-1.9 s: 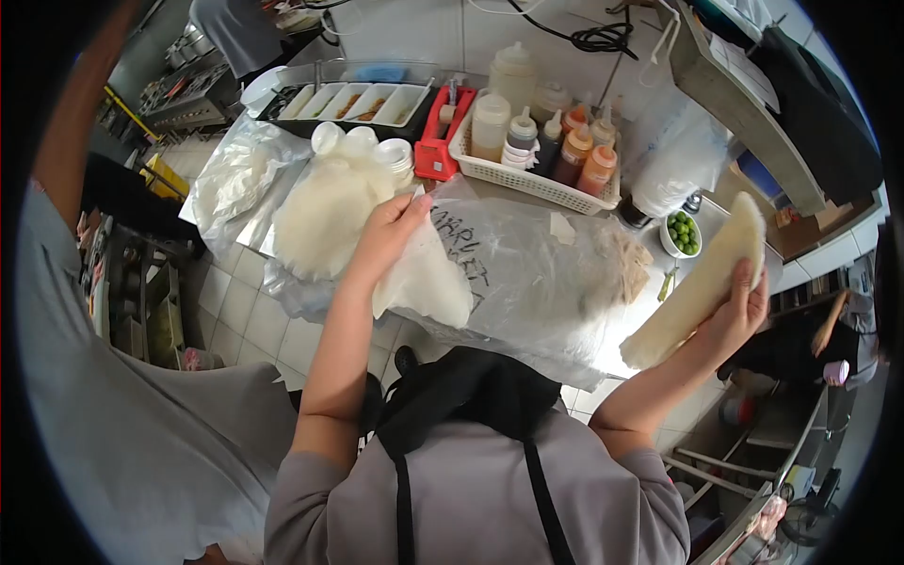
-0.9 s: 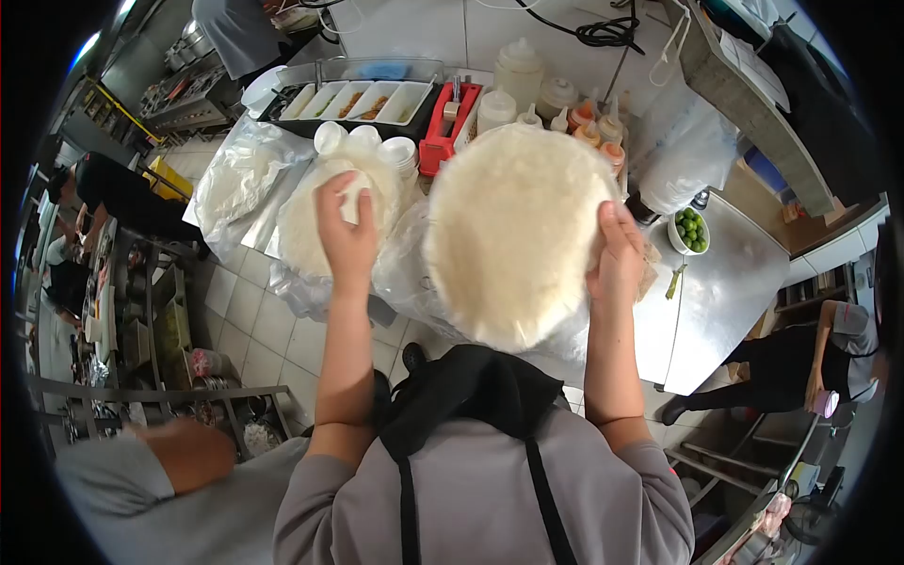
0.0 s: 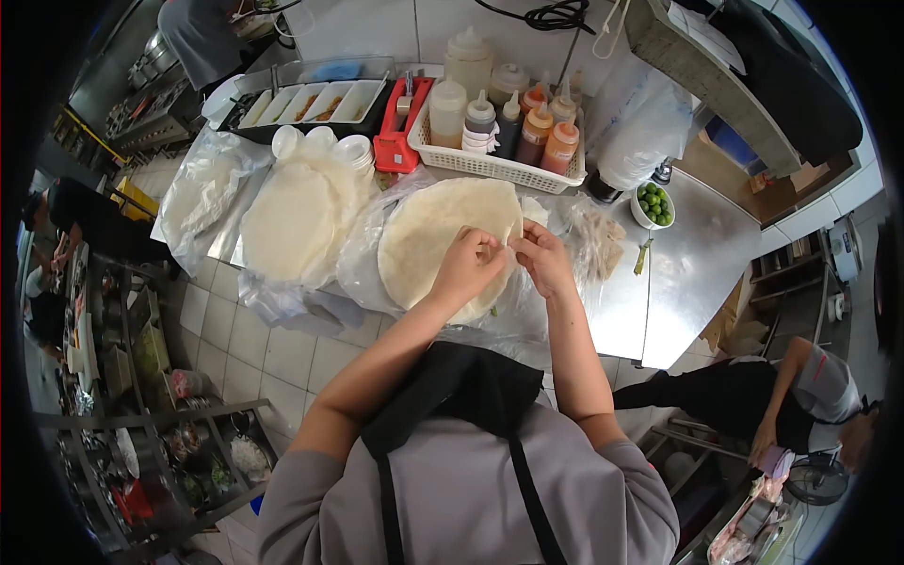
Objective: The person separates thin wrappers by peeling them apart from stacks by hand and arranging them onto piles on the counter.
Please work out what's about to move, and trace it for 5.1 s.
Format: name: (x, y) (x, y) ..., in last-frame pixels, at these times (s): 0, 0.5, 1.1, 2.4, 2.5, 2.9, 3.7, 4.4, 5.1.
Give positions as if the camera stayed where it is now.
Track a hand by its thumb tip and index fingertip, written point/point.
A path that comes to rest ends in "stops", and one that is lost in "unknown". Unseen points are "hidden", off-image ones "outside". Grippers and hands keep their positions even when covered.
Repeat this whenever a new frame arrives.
torn thin wrapper: hidden hidden hidden hidden hidden (466, 244) (456, 251) (457, 252) (450, 257)
left hand: (504, 256)/(492, 247) (490, 250)/(484, 247) (481, 241)/(472, 243) (494, 229)/(471, 241) (497, 227)/(473, 231) (478, 218)/(471, 220) (481, 217)/(458, 224) (461, 218)/(454, 234) (455, 204)/(439, 213)
right hand: (512, 240)/(510, 225) (500, 249)/(498, 216) (497, 241)/(507, 212) (500, 235)/(496, 223) (494, 236)/(490, 223) (495, 239)/(494, 224) (491, 221)/(490, 222) (493, 201)/(494, 199) (484, 213)/(486, 209)

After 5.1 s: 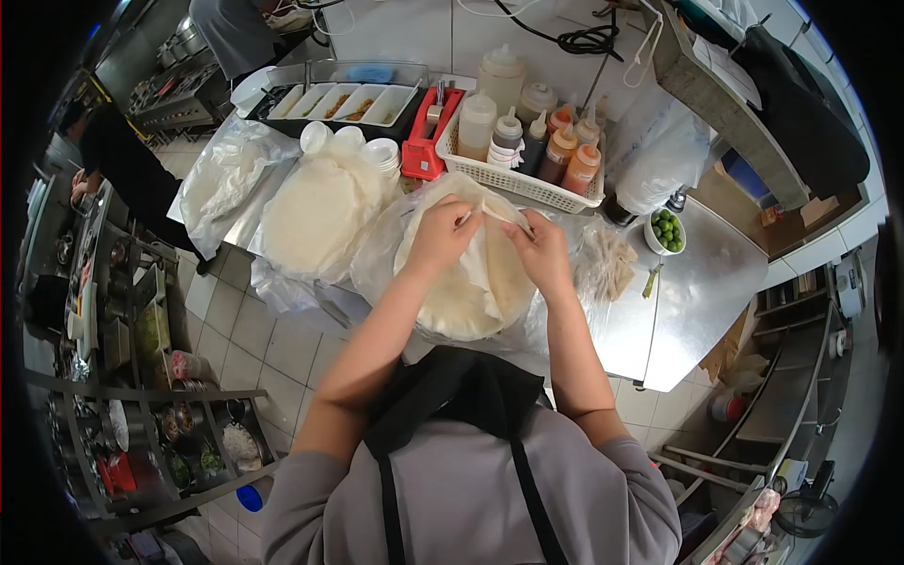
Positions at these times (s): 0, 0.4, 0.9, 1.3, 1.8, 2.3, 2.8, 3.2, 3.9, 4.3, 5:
stack of round wrappers: (473, 261) (476, 250) (488, 235) (488, 242) (492, 254) (496, 247) (487, 254) (484, 239) (486, 228) (493, 234) (483, 223)
torn thin wrapper: (470, 264) (469, 253) (471, 238) (462, 246) (462, 263) (467, 249) (457, 254) (457, 242) (457, 228) (462, 230) (439, 230)
left hand: (480, 214)/(463, 221) (471, 214)/(475, 212) (465, 219)/(466, 212) (500, 188)/(473, 182) (497, 190)/(493, 183) (462, 171)/(459, 176) (483, 186)/(465, 198) (453, 172)/(446, 181) (440, 170)/(444, 187) (463, 193)/(458, 200) (430, 175)/(430, 185)
right hand: (506, 225)/(509, 221) (519, 217)/(524, 208) (520, 195)/(518, 196) (507, 204)/(515, 210) (507, 216)/(520, 212) (508, 219)/(519, 214) (506, 223)/(518, 221) (507, 224)/(518, 225) (520, 217)/(526, 223) (511, 199)/(518, 193) (504, 189)/(502, 184)

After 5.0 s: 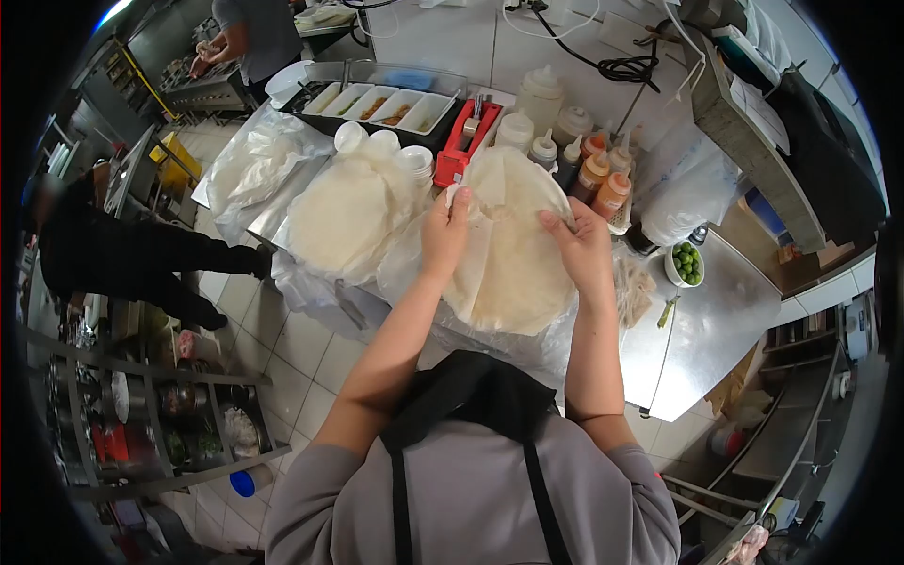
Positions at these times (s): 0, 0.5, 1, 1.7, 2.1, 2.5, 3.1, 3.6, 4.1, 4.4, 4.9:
stack of round wrappers: (516, 244) (535, 243) (521, 255) (527, 258) (512, 264) (521, 261) (566, 273) (556, 257) (586, 271) (603, 273) (655, 269)
torn thin wrapper: (470, 246) (494, 247) (492, 253) (487, 258) (468, 265) (472, 240) (524, 261) (509, 233) (506, 234) (505, 226) (433, 243)
left hand: (467, 191)/(465, 199) (512, 214)/(505, 201) (511, 214)/(505, 209) (499, 215)/(492, 221) (489, 181)/(487, 196) (428, 168)/(443, 186) (545, 204)/(538, 209) (594, 219)/(571, 214) (509, 160)/(490, 179) (479, 157)/(469, 175) (516, 186)/(492, 164)
right hand: (540, 213)/(538, 208) (547, 213)/(542, 195) (551, 229)/(547, 209) (550, 232)/(550, 218) (537, 240)/(537, 221) (574, 271)/(577, 254) (609, 297)/(617, 304) (584, 268)/(595, 253) (638, 273)/(636, 260) (660, 273)/(658, 265) (683, 269)/(684, 260)

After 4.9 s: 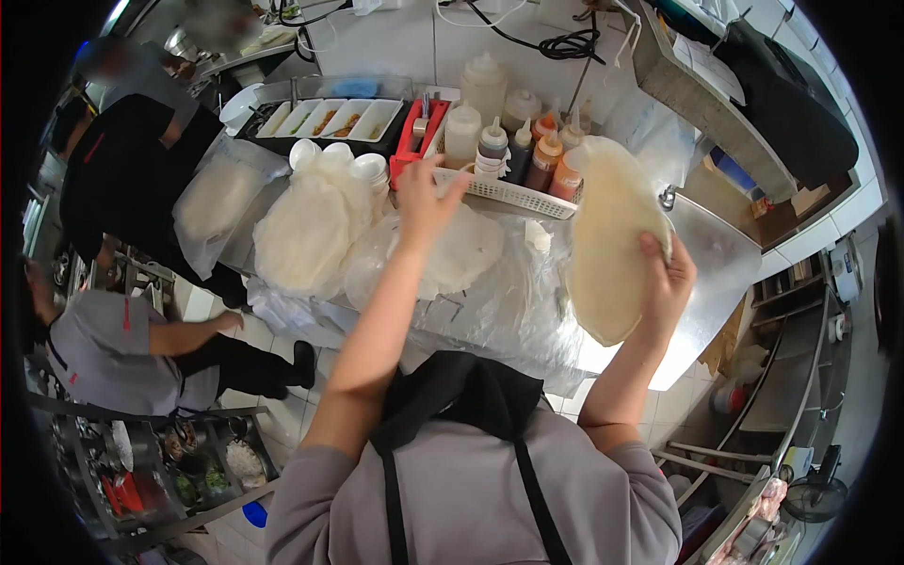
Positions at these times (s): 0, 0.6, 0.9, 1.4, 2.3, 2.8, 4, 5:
stack of round wrappers: (617, 240) (553, 238) (604, 229) (501, 236) (487, 263) (479, 269) (464, 275) (464, 275)
thin round wrapper: hidden hidden hidden hidden (482, 266) (494, 264) (482, 277) (633, 280)
left hand: (466, 178)/(440, 160) (499, 160)/(484, 173) (424, 185)/(410, 197) (427, 229)/(438, 231) (428, 280)/(429, 282) (422, 276)/(421, 283) (429, 248)/(417, 239) (450, 253)/(436, 231)
right hand: (647, 235)/(647, 226) (606, 220)/(604, 219) (674, 227)/(671, 217) (586, 215)/(582, 206) (431, 294)/(448, 286) (500, 273)/(511, 277) (481, 251)/(496, 245) (695, 271)/(695, 272)

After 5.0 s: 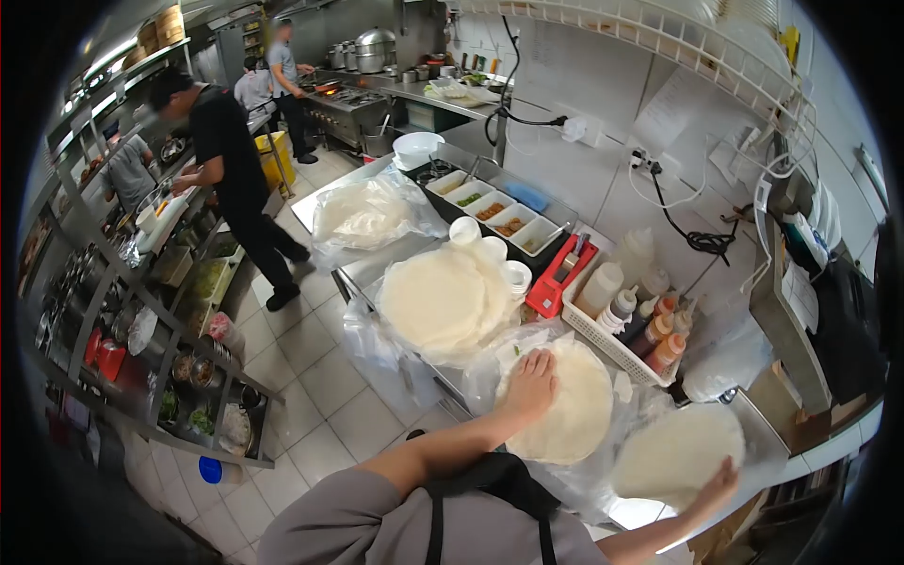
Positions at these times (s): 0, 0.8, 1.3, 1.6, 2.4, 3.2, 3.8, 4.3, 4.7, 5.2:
thin round wrapper: (678, 453) (555, 400) (562, 399) (562, 399) (562, 399) hidden hidden hidden hidden hidden
thin round wrapper: hidden hidden hidden hidden hidden (574, 381) (562, 399) stops
left hand: (553, 379)/(550, 356) (510, 385)/(509, 384) (504, 400)/(509, 395) (511, 401)/(514, 395) (519, 389)/(514, 395) (560, 385)/(562, 390) (515, 397)/(511, 410) (527, 382)/(513, 378) (539, 377)/(528, 380) (558, 362)/(555, 336)
right hand: (729, 459)/(728, 460) (532, 401)/(540, 395) (511, 403)/(515, 399) (519, 400)/(524, 395) (521, 396)/(523, 399) (592, 376)/(595, 389) (523, 405)/(530, 404) (554, 407)/(560, 407) (557, 383)/(563, 385) (563, 395)/(571, 401)

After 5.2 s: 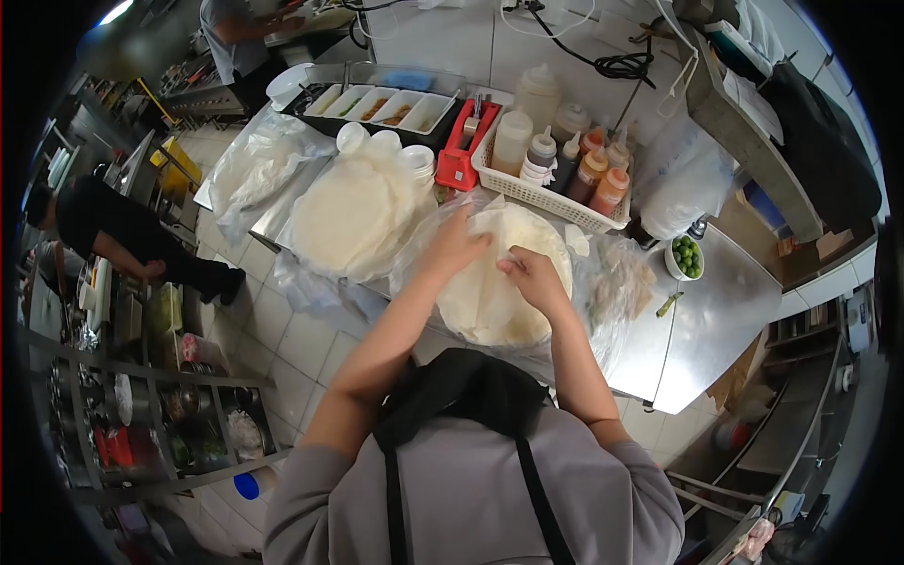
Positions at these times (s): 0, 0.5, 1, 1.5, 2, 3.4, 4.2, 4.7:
thin round wrapper: (501, 271) (513, 258) (524, 275) (529, 284) (549, 291) (505, 284) (373, 269) (335, 216)
left hand: (486, 232)/(473, 206) (483, 209)/(476, 218) (468, 241)/(462, 237) (512, 265)/(504, 238) (512, 265)/(509, 238) (474, 260)/(461, 252) (318, 241)/(307, 232) (337, 216)/(336, 215)
right hand: (501, 266)/(513, 270) (557, 238)/(562, 245) (571, 230)/(571, 236) (516, 241)/(535, 242) (606, 255)/(607, 261) (527, 241)/(535, 241) (455, 249)/(446, 233) (364, 192)/(377, 172)

